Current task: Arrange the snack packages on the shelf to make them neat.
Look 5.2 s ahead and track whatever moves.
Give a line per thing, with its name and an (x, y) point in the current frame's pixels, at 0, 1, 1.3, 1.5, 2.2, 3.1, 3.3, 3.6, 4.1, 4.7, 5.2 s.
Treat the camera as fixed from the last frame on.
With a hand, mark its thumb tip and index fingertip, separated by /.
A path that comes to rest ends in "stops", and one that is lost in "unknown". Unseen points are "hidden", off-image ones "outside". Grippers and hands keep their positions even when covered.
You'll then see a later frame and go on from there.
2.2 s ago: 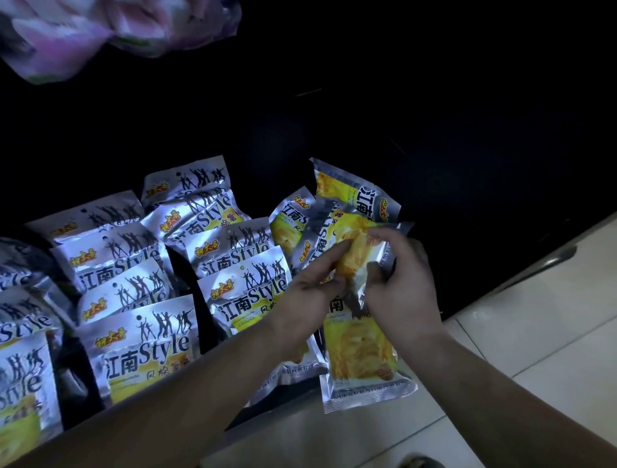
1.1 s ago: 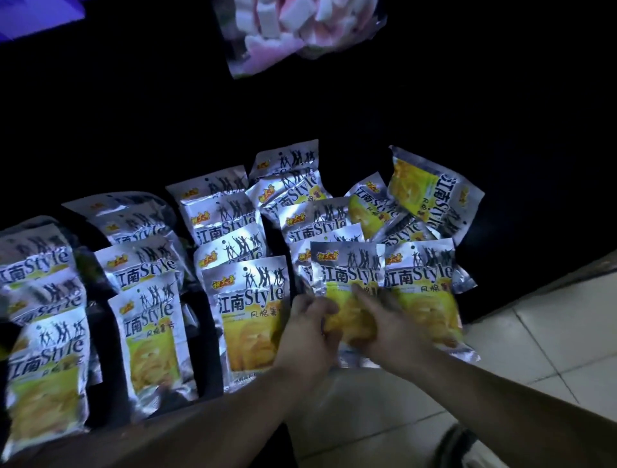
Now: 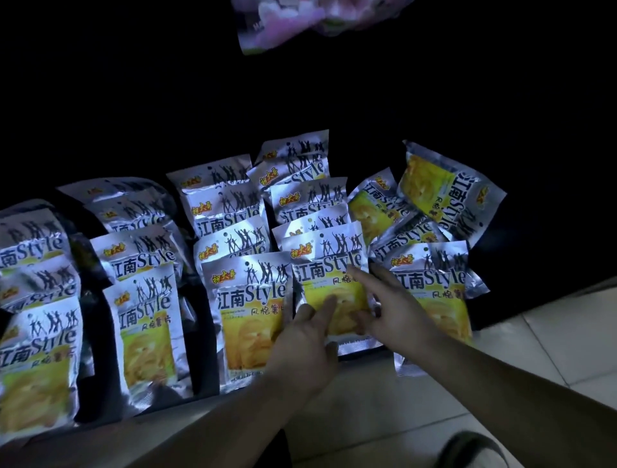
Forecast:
silver and yellow snack packet: (333, 288) (354, 321) stops
silver and yellow snack packet: (434, 299) (454, 302) (457, 263) (398, 241) (369, 226) (427, 296) (446, 294) (434, 287) (371, 281) (372, 277) (369, 270)
silver and yellow snack packet: (448, 193) (448, 193) (448, 193) (475, 179) (428, 182) (523, 226) (514, 213) (469, 201) hidden hidden hidden
silver and yellow snack packet: (413, 236) (413, 236) (413, 236) (413, 236) (413, 236) (413, 236) (413, 236) (413, 236) (413, 236) (427, 244) (441, 252)
left hand: (335, 340)/(334, 288) (428, 309)/(431, 289) (421, 244)/(410, 228) (375, 218)/(384, 201) (345, 210)/(362, 191) (423, 242)/(458, 160) (448, 226)/(437, 212) (451, 193)/(414, 181) (369, 189)/(334, 197) (361, 225)/(348, 223) (357, 214)/(335, 195)
right hand: (354, 311)/(348, 265) (462, 303)/(466, 257) (459, 250)/(479, 194) (450, 213)/(457, 191) (468, 227)/(441, 195) (520, 173)/(566, 150) (501, 175)/(560, 151) (471, 204)/(518, 167) (501, 193)/(507, 183) (406, 262)/(421, 227) (462, 253)/(447, 213)

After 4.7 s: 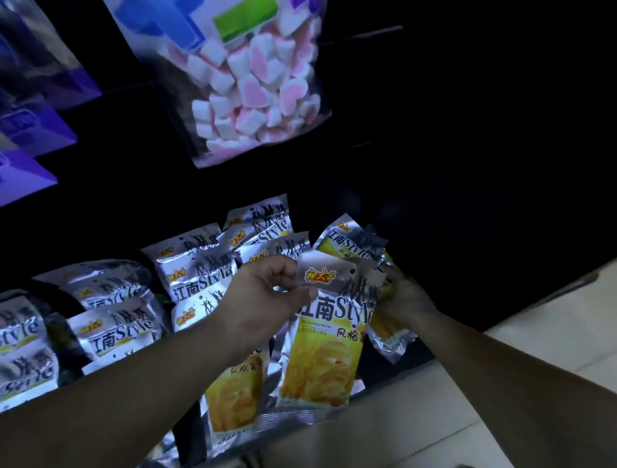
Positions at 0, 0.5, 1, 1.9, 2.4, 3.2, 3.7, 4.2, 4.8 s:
silver and yellow snack packet: (326, 338) (324, 330) (348, 314) (322, 330) (365, 368) (304, 324) (313, 331) (351, 307) (340, 316)
silver and yellow snack packet: (383, 285) (394, 293) (399, 228) (384, 258) hidden hidden hidden hidden hidden
left hand: (313, 292)/(301, 292) (310, 281)/(288, 269) (327, 266)/(325, 278) (319, 262)/(304, 252) (319, 311)/(323, 310) (276, 276)/(280, 255) (291, 284)/(287, 259) (320, 261)/(314, 259) (306, 244)/(278, 219)
right hand: (367, 304)/(377, 268) (412, 292)/(395, 257) (416, 283)/(412, 230) (372, 269)/(365, 227) (376, 279)/(381, 240) (358, 253)/(366, 235) (380, 234)/(376, 225) (386, 212)/(376, 218) (366, 245)/(368, 233)

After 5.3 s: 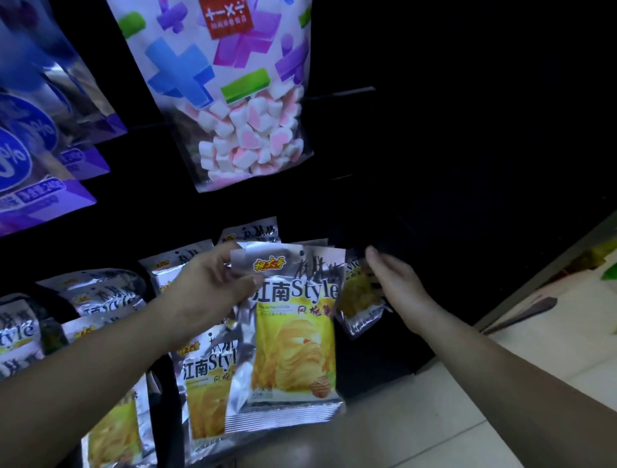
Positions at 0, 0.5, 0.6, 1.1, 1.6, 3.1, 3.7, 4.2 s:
silver and yellow snack packet: (289, 336) (267, 353) (268, 356) (268, 357) (298, 343) (329, 257) stops
silver and yellow snack packet: (360, 294) (358, 294) (359, 300) (359, 318) (385, 289) (364, 296) stops
left hand: (262, 280)/(262, 271) (240, 296)/(232, 293) (241, 299)/(231, 294) (240, 301)/(230, 298) (262, 289)/(254, 287) (304, 243)/(310, 236) (285, 236)/(288, 227) (296, 233)/(299, 218)
right hand: (363, 249)/(356, 257) (335, 332)/(339, 306) (343, 329)/(344, 309) (353, 347)/(359, 310) (377, 326)/(392, 282) (352, 313)/(361, 279) (339, 294)/(355, 269) (337, 293)/(350, 271)

